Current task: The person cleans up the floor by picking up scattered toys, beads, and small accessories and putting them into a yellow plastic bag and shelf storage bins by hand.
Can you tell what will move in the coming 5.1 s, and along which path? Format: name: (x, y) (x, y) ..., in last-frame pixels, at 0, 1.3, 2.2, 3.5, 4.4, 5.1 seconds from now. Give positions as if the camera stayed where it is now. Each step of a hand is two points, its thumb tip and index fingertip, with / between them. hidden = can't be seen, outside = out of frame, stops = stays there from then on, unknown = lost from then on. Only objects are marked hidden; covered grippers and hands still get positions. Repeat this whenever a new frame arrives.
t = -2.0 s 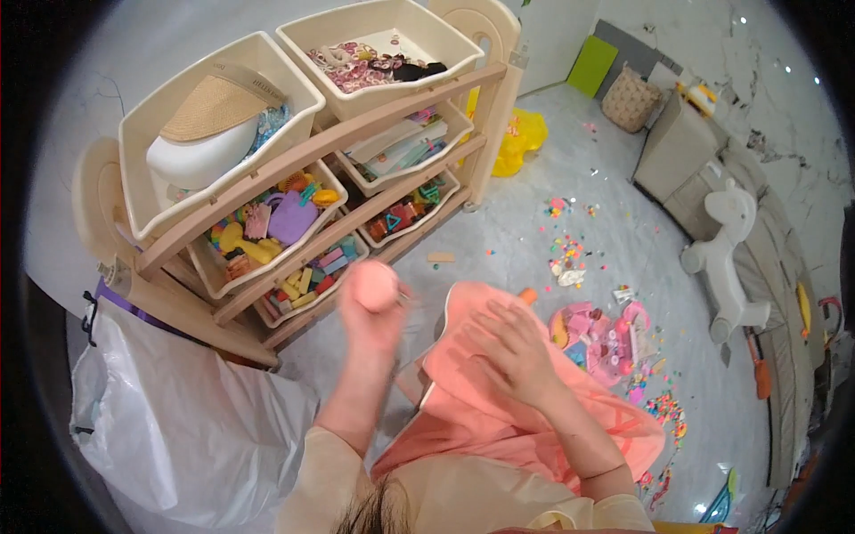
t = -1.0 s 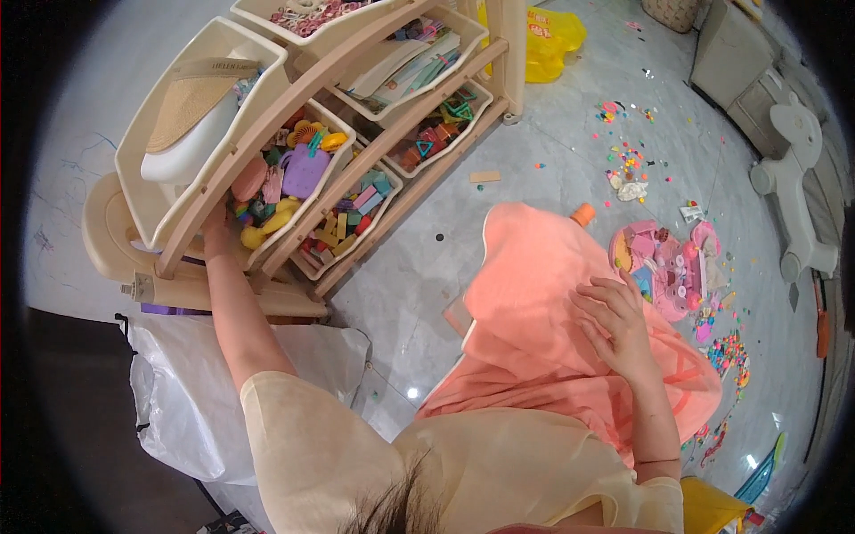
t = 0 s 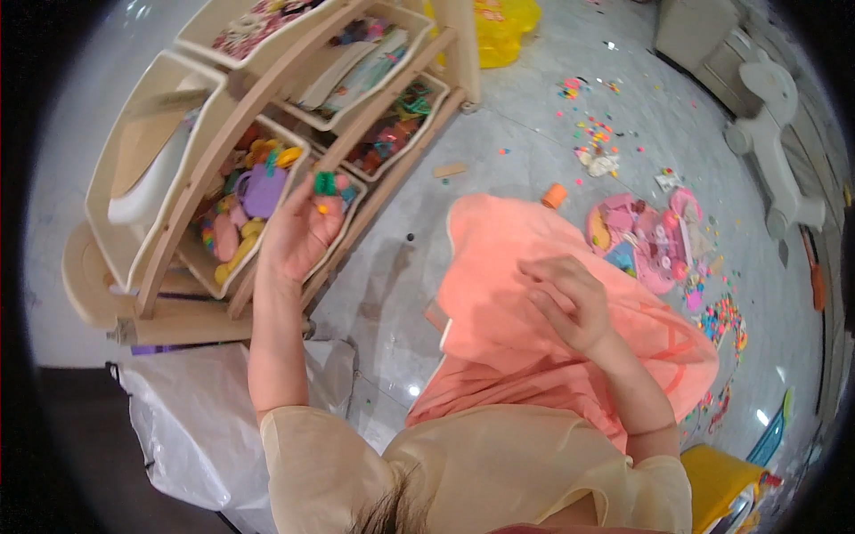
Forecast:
small green toy: (326, 184) (526, 274) (729, 318) hidden hidden hidden
left hand: (308, 177)/(329, 177) (526, 284)/(524, 262) (462, 289)/(462, 283) (410, 274)/(400, 266) (416, 286)/(405, 273) (415, 288)/(404, 276)
right hand: (534, 296)/(529, 270) (541, 273)/(532, 261) (737, 325)/(730, 299) unknown

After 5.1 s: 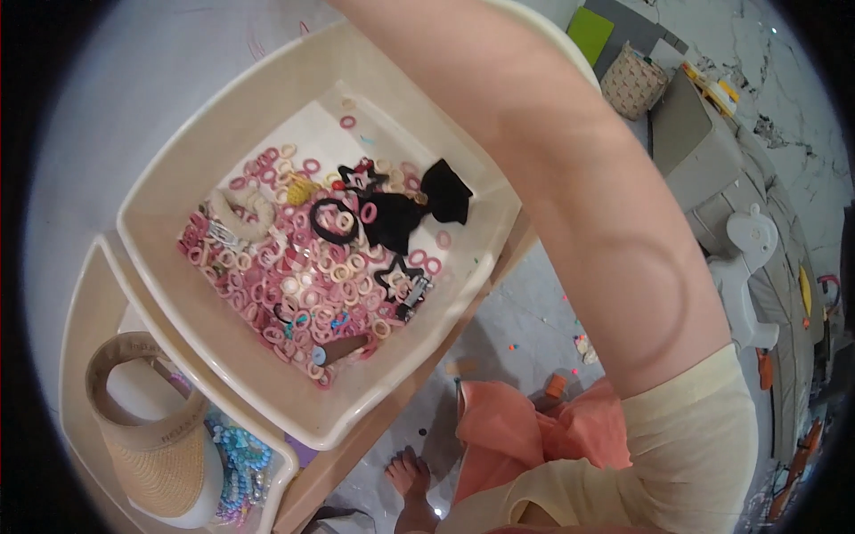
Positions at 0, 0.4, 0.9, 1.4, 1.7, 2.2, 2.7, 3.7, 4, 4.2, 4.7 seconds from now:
yellow plastic bag: (542, 196) (542, 196) (542, 196) (538, 224) (580, 283) (581, 301) (573, 307) (573, 307) (573, 307) (563, 298) (548, 358)
coral pink towel: (534, 430) (534, 430) (534, 430) (534, 430) (534, 430) (534, 430) (529, 476) (537, 488) (544, 479) stops
left hand: (418, 461)/(407, 451) (412, 463)/(398, 454) (404, 464)/(391, 457) (392, 461)/(376, 456) (388, 455)/(372, 454) (384, 445)/(368, 445) (385, 434)/(369, 432) (575, 474)/(581, 455) (515, 482)/(521, 465) (523, 392)/(514, 374) (535, 316)/(525, 303)

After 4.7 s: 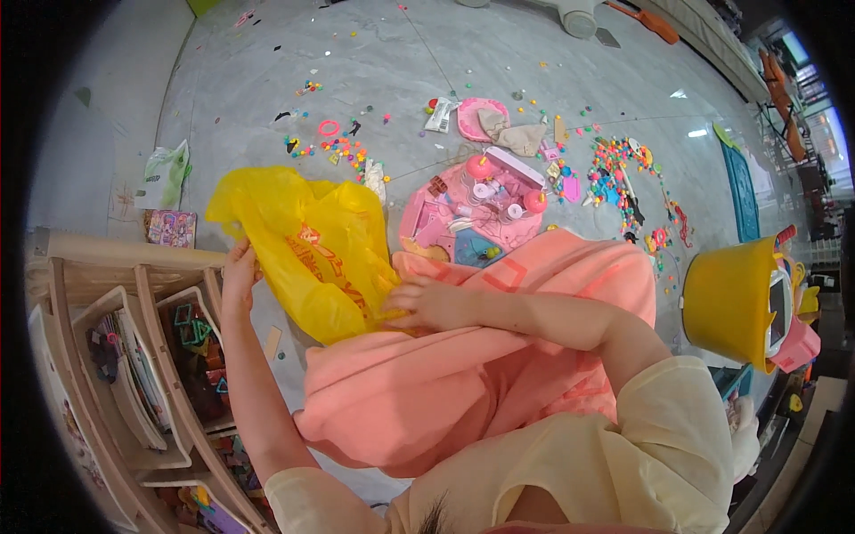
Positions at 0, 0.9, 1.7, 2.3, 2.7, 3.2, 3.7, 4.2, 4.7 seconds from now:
yellow plastic bag: (317, 254) (309, 251) (347, 310) (296, 332) (336, 178) (369, 161) (372, 152) (368, 152) (363, 157)
left hand: (256, 243)/(252, 237) (350, 371)/(361, 365) (280, 521)/(205, 498) (403, 470)/(217, 444) (424, 336)/(319, 317) (379, 259)/(349, 252) (386, 263)/(341, 221) (389, 266)/(341, 225) (382, 264)/(325, 219)
right hand: (412, 333)/(384, 326) (434, 296)/(422, 280) (436, 291)/(439, 210) (341, 300)/(298, 254) (451, 130)/(449, 105) (513, 218)/(522, 225) (511, 211)/(530, 197) (520, 199)/(530, 194) (503, 211)/(522, 190)

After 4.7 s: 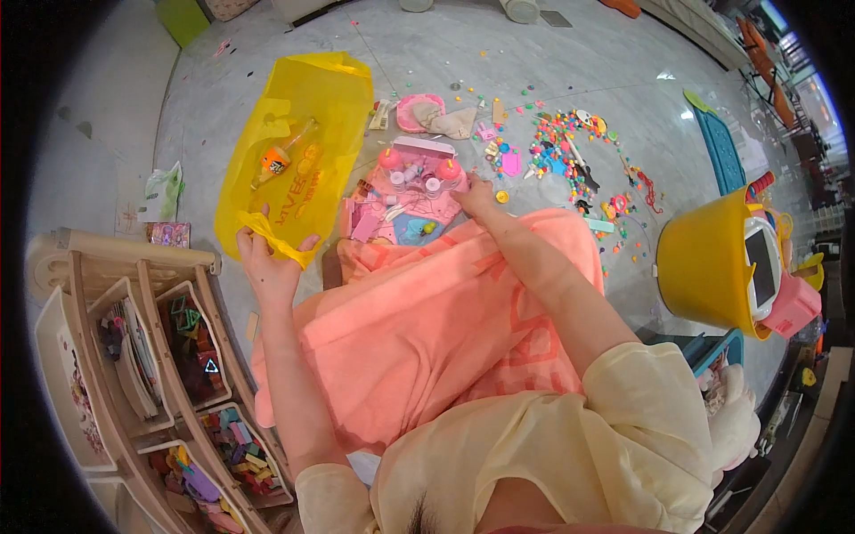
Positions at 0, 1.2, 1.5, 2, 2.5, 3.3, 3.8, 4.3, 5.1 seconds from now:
yellow plastic bag: (294, 156) (287, 156) (255, 169) (287, 157) (307, 171) (315, 180) (286, 198) stops
pink castle playset: (406, 195) (452, 163) (344, 177) (314, 160) (332, 174) stops
small hair accessory: hidden hidden hidden hidden hidden (498, 149) (370, 223) (111, 366) (124, 486)
left hand: (312, 239)/(265, 206) (311, 232)/(246, 189) (317, 257)/(255, 202) (352, 266)/(274, 193) (328, 249)/(283, 195) (276, 239)/(278, 240) (346, 258)/(340, 230) (113, 370)/(101, 359) (119, 486)/(119, 485)
right hand: (449, 194)/(469, 173) (546, 131)/(533, 136) (452, 111)/(439, 119) (340, 151)/(344, 151) (469, 180)/(472, 184) (504, 168)/(499, 163) (381, 229)/(377, 212) (355, 260)/(335, 256) (448, 187)/(443, 184)

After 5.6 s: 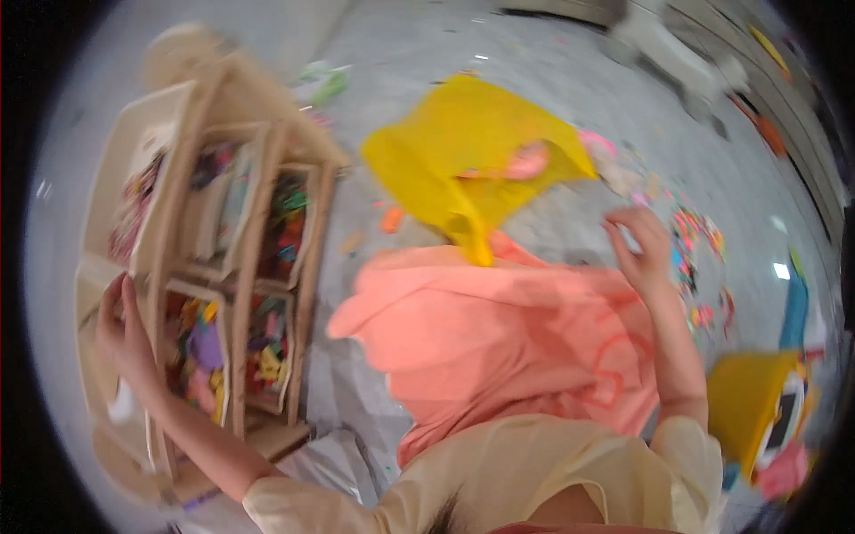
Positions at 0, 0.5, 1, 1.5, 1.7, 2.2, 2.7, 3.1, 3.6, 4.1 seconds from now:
yellow plastic bag: (470, 158) (481, 158) (485, 144) (482, 150) (477, 151) (500, 146) (502, 152) (496, 149) (491, 150) (494, 142)
beige cloth: (617, 174) (617, 174) (617, 174) (617, 174) (617, 174) (617, 174) (614, 169) (608, 183) (612, 185) (614, 205)
small pink plate: (596, 147) (596, 147) (596, 147) (596, 147) (596, 147) (596, 147) (596, 147) (604, 165) (614, 177) (620, 197)
coral pink towel: (508, 340) (525, 341) (534, 307) (547, 328) (585, 347) (559, 338) (528, 322) stops
left hand: (127, 282)/(122, 275) (502, 242)/(485, 224) (501, 192)/(505, 163) (477, 187)/(484, 171) (441, 183)/(453, 167) (476, 188)/(484, 166) (494, 218)/(491, 187) (489, 216)/(492, 179) (490, 209)/(492, 168) (492, 201)/(492, 160)
right hand: (612, 227)/(613, 220) (582, 278)/(578, 262) (557, 215)/(566, 194) (629, 301)/(637, 302) (687, 308)/(696, 314) (691, 337)/(699, 345) (596, 190)/(606, 160) (606, 194)/(612, 179) (602, 195)/(622, 178) (609, 219)/(615, 206)

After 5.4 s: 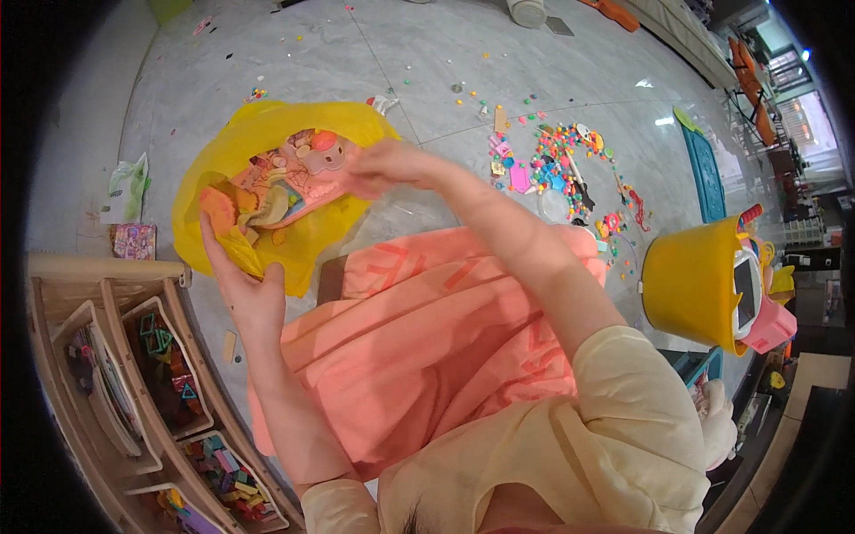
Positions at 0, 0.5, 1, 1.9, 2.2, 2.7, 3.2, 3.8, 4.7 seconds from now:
yellow plastic bag: (274, 194) (301, 175) (310, 173) (345, 160) (360, 164) (354, 166) (347, 168) (335, 173) (333, 179)
handful of colorful beads and small toys: hidden (559, 160) (559, 160) (559, 160) (567, 160) (529, 153) (513, 146) (506, 140) (367, 211)
left hand: (267, 268)/(208, 210) (284, 260)/(240, 195) (286, 265)/(256, 192) (284, 240)/(214, 197) (288, 232)/(248, 187) (322, 236)/(312, 215) (300, 230)/(289, 217) (297, 264)/(275, 208) (271, 237)/(238, 204)
right hand: (346, 170)/(347, 179) (442, 208)/(459, 163) (472, 155)/(472, 164) (512, 137)/(538, 130) (522, 153)/(568, 146) (506, 148)/(522, 141) (473, 149)/(497, 135) (488, 137)/(492, 136) (351, 236)/(354, 235)

